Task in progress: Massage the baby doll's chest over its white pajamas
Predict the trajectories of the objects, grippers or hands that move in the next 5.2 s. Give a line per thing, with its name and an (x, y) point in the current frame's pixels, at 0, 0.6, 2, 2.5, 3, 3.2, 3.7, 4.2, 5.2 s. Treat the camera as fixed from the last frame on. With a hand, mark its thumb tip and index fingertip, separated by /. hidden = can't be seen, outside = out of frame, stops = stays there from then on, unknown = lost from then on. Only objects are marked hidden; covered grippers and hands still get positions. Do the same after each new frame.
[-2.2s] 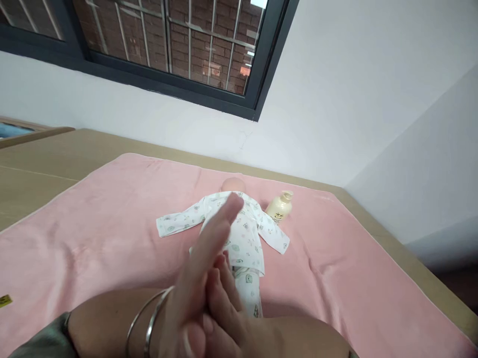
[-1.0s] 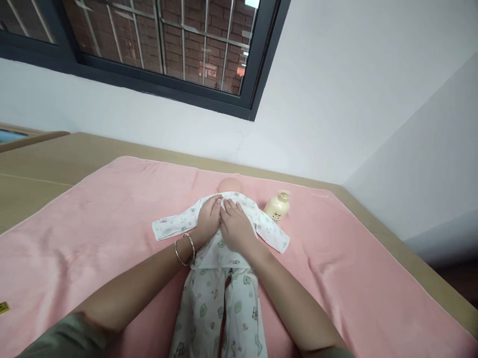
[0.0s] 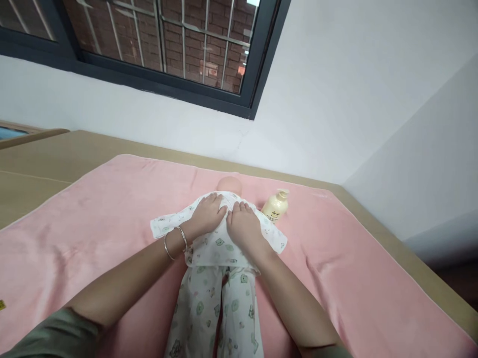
left hand: (224, 205)/(223, 197) (225, 205)/(221, 196) (223, 212)/(219, 220) (225, 203)/(222, 197) (224, 200)/(219, 204) (224, 203)/(221, 203) (224, 204)/(221, 204) (228, 210)/(228, 202) (225, 204)/(222, 207)
right hand: (230, 210)/(237, 201) (230, 208)/(232, 204) (234, 206)/(235, 204) (240, 198)/(240, 192) (231, 205)/(238, 200) (229, 206)/(237, 201) (231, 204)/(236, 201) (232, 201)/(236, 197) (230, 208)/(234, 208)

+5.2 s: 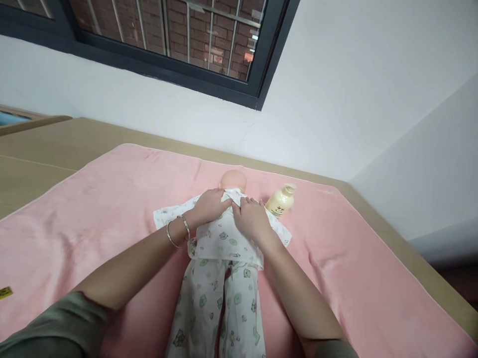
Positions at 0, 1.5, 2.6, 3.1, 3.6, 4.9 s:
left hand: (229, 198)/(226, 201) (229, 196)/(226, 200) (231, 201)/(228, 197) (232, 203)/(229, 195) (230, 197)/(227, 197) (221, 193)/(224, 183)
right hand: (234, 202)/(238, 202) (234, 201)/(239, 196) (237, 197)/(237, 198) (238, 196)/(237, 198) (235, 199)/(234, 198) (230, 201)/(230, 190)

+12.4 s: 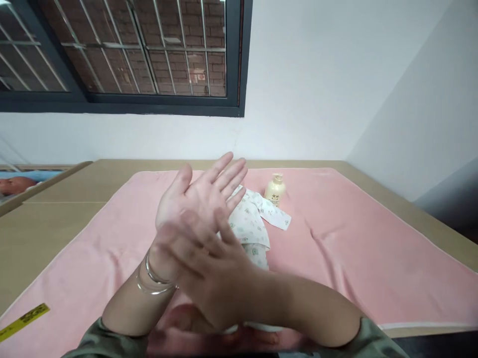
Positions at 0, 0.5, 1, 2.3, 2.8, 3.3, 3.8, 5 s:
baby doll in white patterned pajamas: (246, 229) (246, 229) (246, 229) (233, 229) (236, 230) stops
left hand: (203, 160)/(244, 158) (202, 179)/(219, 169) unknown
right hand: (167, 292)/(161, 230) (188, 262)/(182, 214) (190, 278)/(197, 212) (232, 202)/(233, 190) (237, 193)/(244, 186) (237, 198)/(240, 194) stops

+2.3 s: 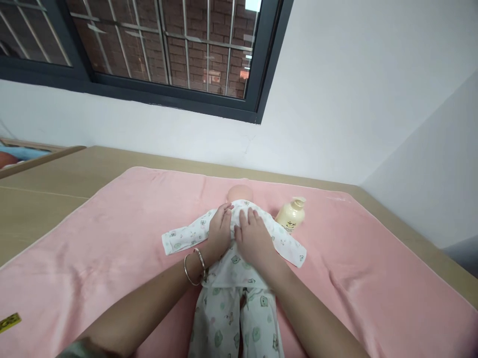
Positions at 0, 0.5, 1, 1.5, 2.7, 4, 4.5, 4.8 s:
left hand: (228, 209)/(233, 205) (234, 220)/(233, 205) (238, 217)/(237, 209) (236, 214)/(234, 213) (237, 218)/(235, 211) (235, 215)/(235, 210) (238, 223)/(241, 213) (236, 221)/(236, 210)
right hand: (238, 223)/(241, 208) (245, 213)/(252, 203) (245, 220)/(247, 213) (246, 222)/(248, 213) (244, 224)/(245, 213) (242, 224)/(241, 211) (247, 221)/(247, 211) (244, 222)/(245, 212)

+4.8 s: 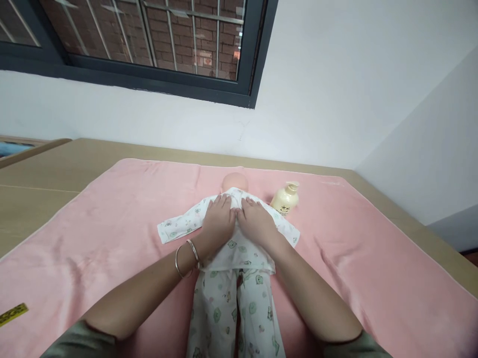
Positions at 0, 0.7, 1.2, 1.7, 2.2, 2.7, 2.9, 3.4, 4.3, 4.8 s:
left hand: (232, 208)/(232, 198) (233, 207)/(228, 198) (230, 200)/(228, 196) (232, 205)/(230, 203) (228, 199)/(227, 202) (230, 205)/(229, 206) (231, 205)/(229, 204) (229, 201)/(227, 206) (216, 200)/(218, 189) (216, 197)/(219, 187)
right hand: (240, 209)/(241, 199) (244, 205)/(243, 208) (243, 197)/(249, 191) (238, 203)/(245, 196) (236, 210)/(245, 199) (239, 208)/(243, 200) (239, 205)/(242, 200) (237, 209)/(243, 206) (226, 213)/(227, 198) (231, 212)/(231, 197)

